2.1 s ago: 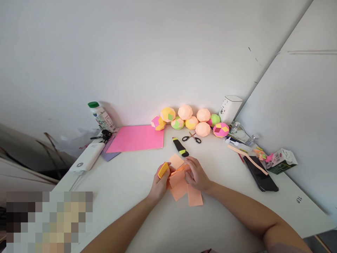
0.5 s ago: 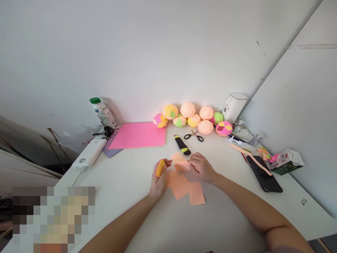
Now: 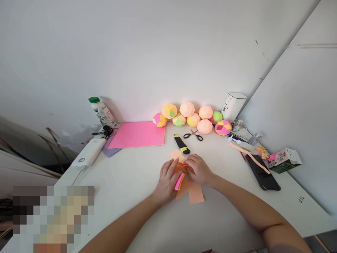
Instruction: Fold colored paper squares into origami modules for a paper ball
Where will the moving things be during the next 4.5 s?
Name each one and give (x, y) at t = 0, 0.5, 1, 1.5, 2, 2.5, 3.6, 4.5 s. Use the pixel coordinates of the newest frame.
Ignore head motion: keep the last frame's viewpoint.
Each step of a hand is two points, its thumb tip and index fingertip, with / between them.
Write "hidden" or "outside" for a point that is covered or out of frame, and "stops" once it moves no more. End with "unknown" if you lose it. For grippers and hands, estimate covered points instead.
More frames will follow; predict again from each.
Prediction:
stack of multicolored paper squares: (180, 181) (172, 174) (171, 176) (169, 172) (166, 171) (173, 177) (176, 181) (170, 173)
left hand: (177, 181)/(185, 173) (174, 172)/(179, 165) (174, 175)/(180, 169) (172, 171)/(175, 164) (171, 169)/(174, 162) (174, 174)/(180, 167) (176, 178)/(183, 172) (175, 172)/(177, 161)

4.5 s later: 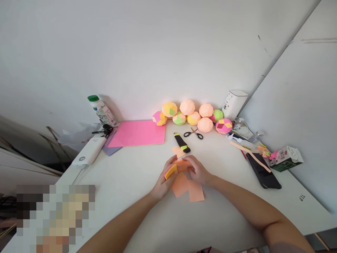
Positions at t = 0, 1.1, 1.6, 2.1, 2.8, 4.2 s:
stack of multicolored paper squares: (171, 171) (165, 167) (170, 173) (172, 179) (155, 160) (152, 159)
stack of peach paper squares: (182, 165) (185, 160) (176, 169) hidden hidden hidden
left hand: (175, 171)/(178, 160) (170, 163)/(176, 161) (179, 172)/(185, 165) (185, 187)/(186, 183) (156, 152)/(160, 152) (158, 154)/(156, 151)
right hand: (189, 167)/(182, 160) (190, 159)/(188, 159) (181, 176)/(180, 169) (175, 195)/(171, 172) (179, 154)/(178, 156) (169, 182)/(164, 180)

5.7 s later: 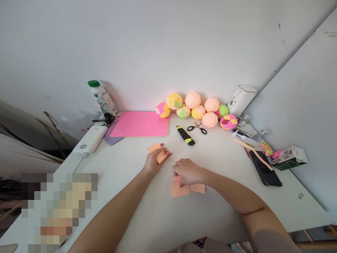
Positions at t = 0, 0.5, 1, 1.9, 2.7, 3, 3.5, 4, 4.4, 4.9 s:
black and yellow utility knife: (186, 136) (186, 136) (186, 136) (186, 136) (189, 131) (194, 135) (235, 144) (242, 150) stops
stack of multicolored paper squares: (158, 153) (159, 152) (159, 152) (163, 155) (164, 155) (165, 155) (164, 155) (173, 167) (174, 166) (176, 168)
peach paper square: (198, 188) (199, 187) (199, 192) (170, 151) hidden hidden hidden hidden hidden hidden
left hand: (164, 148)/(163, 145) (164, 148)/(163, 145) (164, 148)/(163, 145) (165, 147)/(173, 145) (168, 149)/(170, 146) (168, 150)/(170, 146) (169, 149)/(170, 145) (185, 169)/(187, 159) (186, 169)/(187, 163) (187, 162)/(188, 159)
right hand: (181, 187)/(177, 177) (202, 184)/(193, 187) (204, 188)/(188, 178) (168, 148)/(169, 149) (192, 127)/(186, 134) (196, 129)/(194, 136) (234, 147)/(236, 141) (173, 184)/(171, 155) (173, 177)/(174, 156) (171, 180)/(174, 156)

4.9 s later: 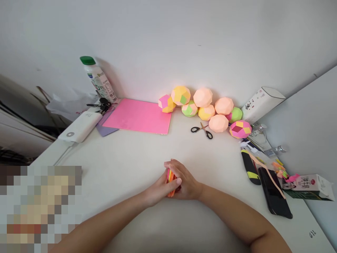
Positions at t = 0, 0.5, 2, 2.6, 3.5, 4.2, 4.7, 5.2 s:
stack of multicolored paper squares: (171, 182) (171, 179) (166, 166) (166, 165) stops
left hand: (184, 179)/(186, 171) (182, 178)/(184, 170) (170, 164)/(179, 158) (167, 157)/(176, 155) (166, 158)/(178, 156) (165, 156)/(177, 156) (165, 156)/(175, 160) (166, 156)/(178, 158)
right hand: (163, 193)/(169, 167) (163, 198)/(171, 161) (176, 162)/(178, 164) (180, 160)/(183, 163) (179, 162)/(177, 162) stops

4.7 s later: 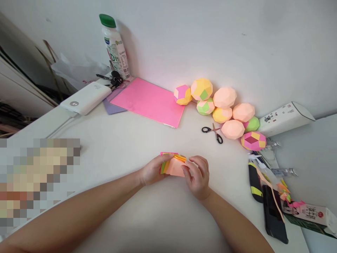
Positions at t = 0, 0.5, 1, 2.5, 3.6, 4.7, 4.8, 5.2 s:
stack of multicolored paper squares: (172, 164) (172, 164) (172, 163) (176, 167) (176, 171) stops
stack of peach paper squares: (177, 167) (178, 167) (178, 170) (187, 146) stops
left hand: (175, 154)/(185, 161) (177, 155)/(189, 159) (178, 167)/(188, 160) (182, 167)/(189, 159) (183, 170)/(191, 163) (185, 172)/(193, 165) stops
right hand: (186, 166)/(185, 163) (186, 165)/(185, 163) (187, 166)/(186, 167) (188, 166)/(190, 165) stops

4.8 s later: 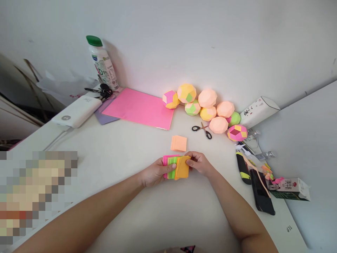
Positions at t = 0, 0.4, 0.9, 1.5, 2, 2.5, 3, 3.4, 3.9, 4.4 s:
stack of multicolored paper squares: (172, 167) (172, 167) (171, 167) (171, 162) (169, 159) (169, 159) (168, 156) (172, 162) (175, 165) (176, 162)
stack of yellow-orange paper squares: (182, 167) (182, 167) (182, 167) (180, 165) (178, 166) (175, 168) (193, 151) (192, 147) stops
left hand: (179, 164)/(187, 159) (179, 164)/(187, 158) (178, 163)/(185, 158) (173, 164)/(180, 157) (169, 161)/(175, 153) (168, 161)/(175, 152) (168, 157)/(172, 150) (176, 158)/(177, 152) (179, 162)/(182, 158) (177, 162)/(182, 155)
right hand: (186, 160)/(185, 161) (186, 160)/(185, 161) (186, 160)/(186, 161) (184, 162)/(184, 163) (181, 166)/(179, 164) (183, 168)/(177, 164) (197, 146)/(194, 143) (197, 144)/(192, 141) (195, 149)/(193, 151) (184, 157)/(187, 162)

